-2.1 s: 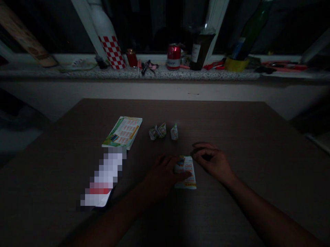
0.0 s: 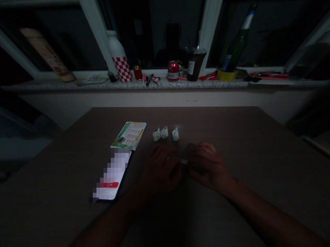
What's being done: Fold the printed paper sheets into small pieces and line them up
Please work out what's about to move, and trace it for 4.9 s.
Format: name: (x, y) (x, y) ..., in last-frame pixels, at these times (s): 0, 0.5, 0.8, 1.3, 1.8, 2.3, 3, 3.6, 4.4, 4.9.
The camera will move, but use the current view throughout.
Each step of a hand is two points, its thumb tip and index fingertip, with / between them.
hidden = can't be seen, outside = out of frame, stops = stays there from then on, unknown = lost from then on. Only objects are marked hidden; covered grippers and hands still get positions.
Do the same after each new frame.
small printed paper sheet: (184, 163) (186, 162) (186, 166) (184, 162) (187, 164) (188, 163) (186, 158) (187, 159) (191, 167) (188, 162)
left hand: (179, 165)/(180, 163) (185, 168)/(185, 167) (183, 167)/(184, 169) (167, 160)/(169, 159) (182, 167)/(183, 168) (180, 166)/(181, 166) (174, 161)/(175, 161) (187, 175)/(188, 170) (189, 189)/(190, 167) (175, 162)/(174, 158)
right hand: (190, 167)/(190, 167) (188, 169)/(187, 170) (189, 169)/(190, 171) (197, 165)/(197, 167) (194, 167)/(194, 168) (198, 164)/(199, 166) (201, 160)/(200, 160) (192, 173)/(188, 163) (194, 174)/(197, 176) (195, 165)/(193, 157)

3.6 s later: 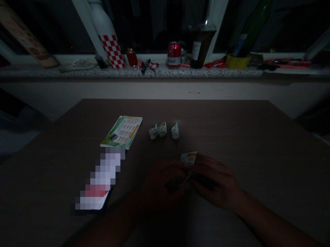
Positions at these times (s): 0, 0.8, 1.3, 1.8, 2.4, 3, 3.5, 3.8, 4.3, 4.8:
small printed paper sheet: (188, 165) (193, 174) (190, 169) (186, 171) (189, 169) (182, 177) (186, 189) (190, 188) (194, 179) (191, 179)
left hand: (188, 185)/(190, 179) (190, 203)/(192, 175) (174, 166)/(173, 162) (185, 172)/(181, 174) (178, 169)/(182, 164) (173, 157)/(174, 158) (188, 176)/(189, 177) (190, 179)/(192, 181) (188, 176)/(188, 176) (185, 173)/(186, 175)
right hand: (194, 181)/(189, 171) (197, 184)/(201, 187) (198, 173)/(196, 163) (193, 176)/(191, 174) (197, 173)/(196, 173) (200, 169)/(197, 160) (195, 205)/(198, 198) (191, 190)/(205, 195) (194, 182)/(194, 169) (196, 173)/(194, 170)

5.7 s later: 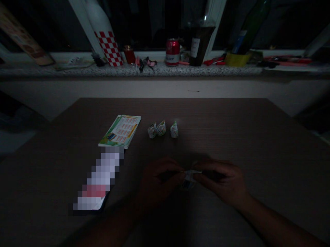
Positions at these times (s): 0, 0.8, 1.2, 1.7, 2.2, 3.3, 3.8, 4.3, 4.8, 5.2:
small printed paper sheet: (189, 178) (187, 173) (187, 176) (186, 176) (186, 176) (187, 179) (184, 174) (184, 172) stops
left hand: (184, 175)/(185, 176) (184, 178)/(188, 175) (181, 176)/(184, 174) (179, 175)/(182, 174) (179, 174)/(181, 175) (185, 180)/(188, 179) (181, 176)/(184, 176) (178, 174)/(181, 174) (175, 170)/(177, 172) (175, 169)/(175, 170)
right hand: (196, 176)/(194, 173) (198, 178)/(193, 177) (197, 177)/(193, 174) (195, 176)/(192, 173) (195, 176)/(191, 174) (192, 181)/(189, 181) (192, 178)/(189, 178) (193, 176)/(189, 175) (197, 173)/(195, 173) (202, 169)/(198, 170)

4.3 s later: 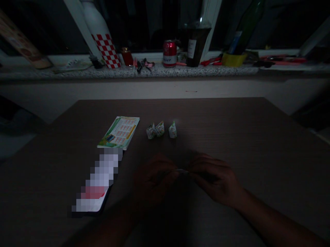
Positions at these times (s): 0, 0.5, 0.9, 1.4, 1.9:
small printed paper sheet: (182, 172) (182, 170) (183, 169) (185, 173) (189, 174)
left hand: (177, 174)/(180, 173) (174, 170)/(176, 171) (173, 169)/(174, 170) (176, 165)/(173, 162) (179, 169)/(187, 167)
right hand: (191, 176)/(188, 175) (196, 172)/(194, 172) (200, 168)/(197, 169) (200, 170)/(195, 161) (199, 172)/(194, 166)

